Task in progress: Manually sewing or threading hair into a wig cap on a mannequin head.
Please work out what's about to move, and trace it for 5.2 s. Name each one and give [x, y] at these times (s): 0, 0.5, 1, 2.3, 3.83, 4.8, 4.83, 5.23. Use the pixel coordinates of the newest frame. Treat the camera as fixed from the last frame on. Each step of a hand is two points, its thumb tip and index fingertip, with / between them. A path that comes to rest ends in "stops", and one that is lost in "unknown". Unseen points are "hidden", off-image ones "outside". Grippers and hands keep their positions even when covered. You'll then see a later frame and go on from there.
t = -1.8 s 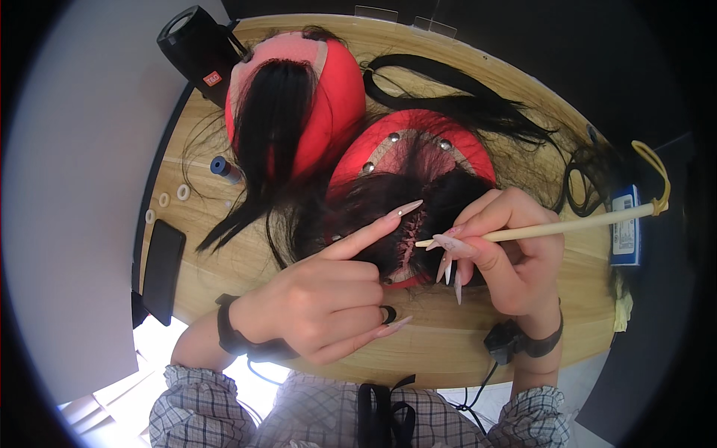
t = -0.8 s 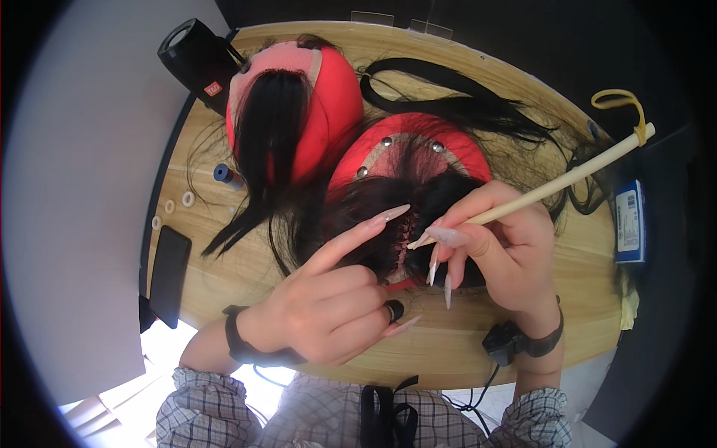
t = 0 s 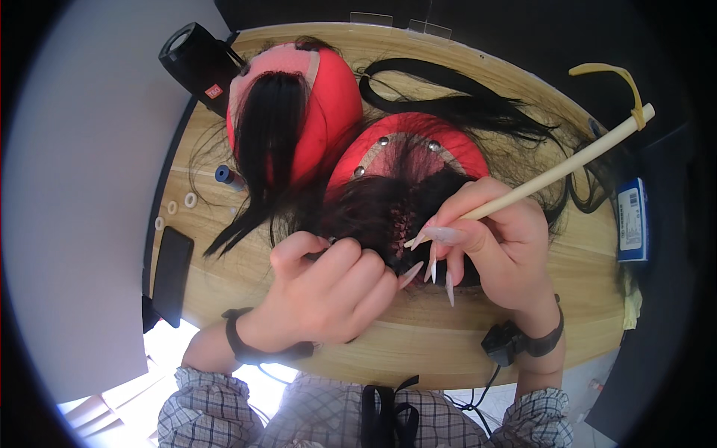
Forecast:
wooden-handled ventilating hook: [529, 188] [523, 180] [516, 172] [518, 182] [526, 190] [614, 226] [622, 226] [652, 208]
folded lock of black hair: hidden hidden [406, 308] [418, 324] [413, 342] [370, 361] [367, 362] [325, 376]
left hand: [376, 275]/[369, 280] [377, 274]/[374, 282] [387, 300]/[378, 309] [411, 325]/[388, 329] [409, 340]/[382, 344] [402, 328]/[371, 331] [398, 325]/[365, 332] [380, 324]/[342, 336]
right hand: [443, 220]/[435, 228] [441, 219]/[432, 224] [443, 209]/[436, 218] [445, 211]/[433, 211] [445, 227]/[450, 228] [570, 208]/[530, 206] [582, 208]/[537, 203] unknown

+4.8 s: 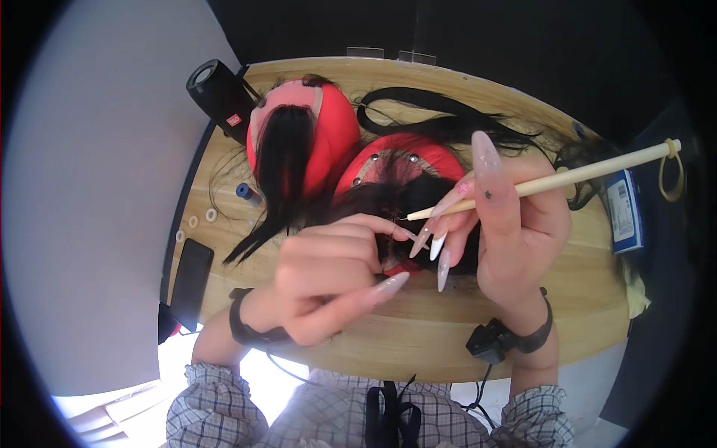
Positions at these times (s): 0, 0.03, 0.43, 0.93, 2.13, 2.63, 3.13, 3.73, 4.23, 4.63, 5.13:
wooden-handled ventilating hook: [540, 185] [545, 183] [566, 162] [615, 188] [592, 181] [498, 155] [535, 130] [457, 202] [527, 181] [589, 162] [551, 230]
folded lock of black hair: [366, 318] [364, 318] [329, 310] [320, 245] [268, 204] [274, 222] [281, 201] [358, 176] [381, 137] [409, 155] [389, 193]
left hand: [392, 294]/[369, 302] [388, 290]/[364, 300] [365, 260]/[343, 284] [333, 267]/[320, 297] [254, 88]/[269, 123] [262, 118]/[271, 175] [285, 115]/[287, 169] [340, 168]/[336, 210] [292, 154]/[300, 214] [181, 163]/[232, 231] [352, 192]/[349, 238]
right hand: [492, 175]/[471, 183] [499, 173]/[474, 179] [625, 154]/[564, 117] [594, 153]/[558, 107] [588, 147]/[583, 161] [431, 150]/[422, 98] [491, 106]/[490, 106] [395, 202]/[366, 124] [468, 132]/[452, 112] [551, 135]/[541, 128] [483, 220]/[481, 137]

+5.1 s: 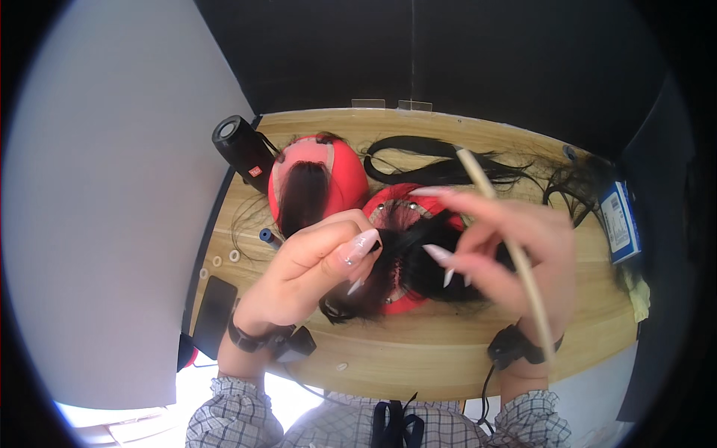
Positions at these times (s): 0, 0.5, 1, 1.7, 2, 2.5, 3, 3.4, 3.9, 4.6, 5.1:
wooden-handled ventilating hook: [518, 255] [453, 275] [565, 188] [476, 236] [474, 234] [461, 217] [472, 231] [473, 233] [471, 224] [474, 231] [468, 226]
folded lock of black hair: [387, 240] [284, 263] [206, 277] [319, 304] [315, 307] stops
left hand: [359, 240]/[358, 275] [377, 254]/[378, 274] [206, 199]/[211, 229] [420, 328]/[402, 330] [411, 325]/[393, 327] [404, 328]/[384, 331] [405, 333]/[389, 331] stops
right hand: [463, 254]/[454, 191] [406, 265]/[390, 230] [580, 168]/[497, 132] [436, 217]/[428, 233] [420, 253]/[418, 260] [412, 250]/[414, 257] [417, 255]/[421, 261] stops

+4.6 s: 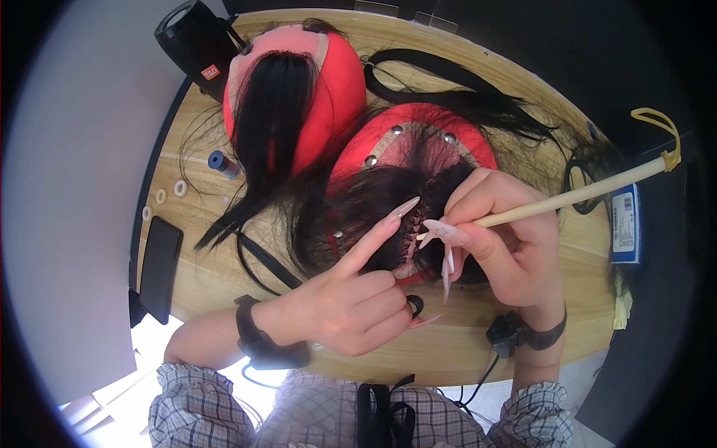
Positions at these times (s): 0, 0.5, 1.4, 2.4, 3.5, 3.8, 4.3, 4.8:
wooden-handled ventilating hook: [544, 206] [539, 197] [535, 179] [526, 154] [526, 154] [524, 153] [528, 159] [530, 173]
folded lock of black hair: [280, 270] [279, 270] [281, 270] [266, 254] [286, 267] stops
left hand: [397, 313]/[380, 309] [402, 314]/[378, 311] [399, 308]/[376, 312] [377, 271]/[376, 277] [414, 324]/[396, 325] [414, 319]/[396, 323] [418, 316]/[397, 320] [411, 339]/[381, 343]
right hand: [450, 225]/[445, 232] [455, 219]/[450, 227] [453, 208]/[449, 220] [458, 189]/[441, 216] [450, 198]/[430, 206] [449, 195]/[429, 205] [458, 194]/[439, 207] [457, 202]/[441, 223]

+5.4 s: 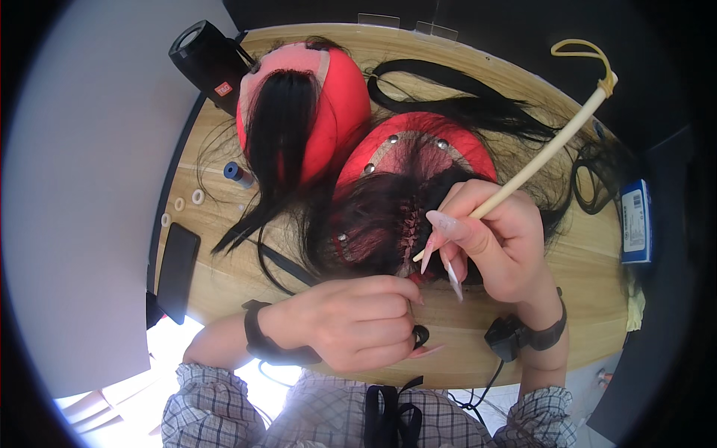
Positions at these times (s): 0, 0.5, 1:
wooden-handled ventilating hook: [520, 178] [525, 176] [536, 185]
right hand: [447, 217]/[435, 241] [439, 229]/[453, 237] [440, 221]/[454, 226]

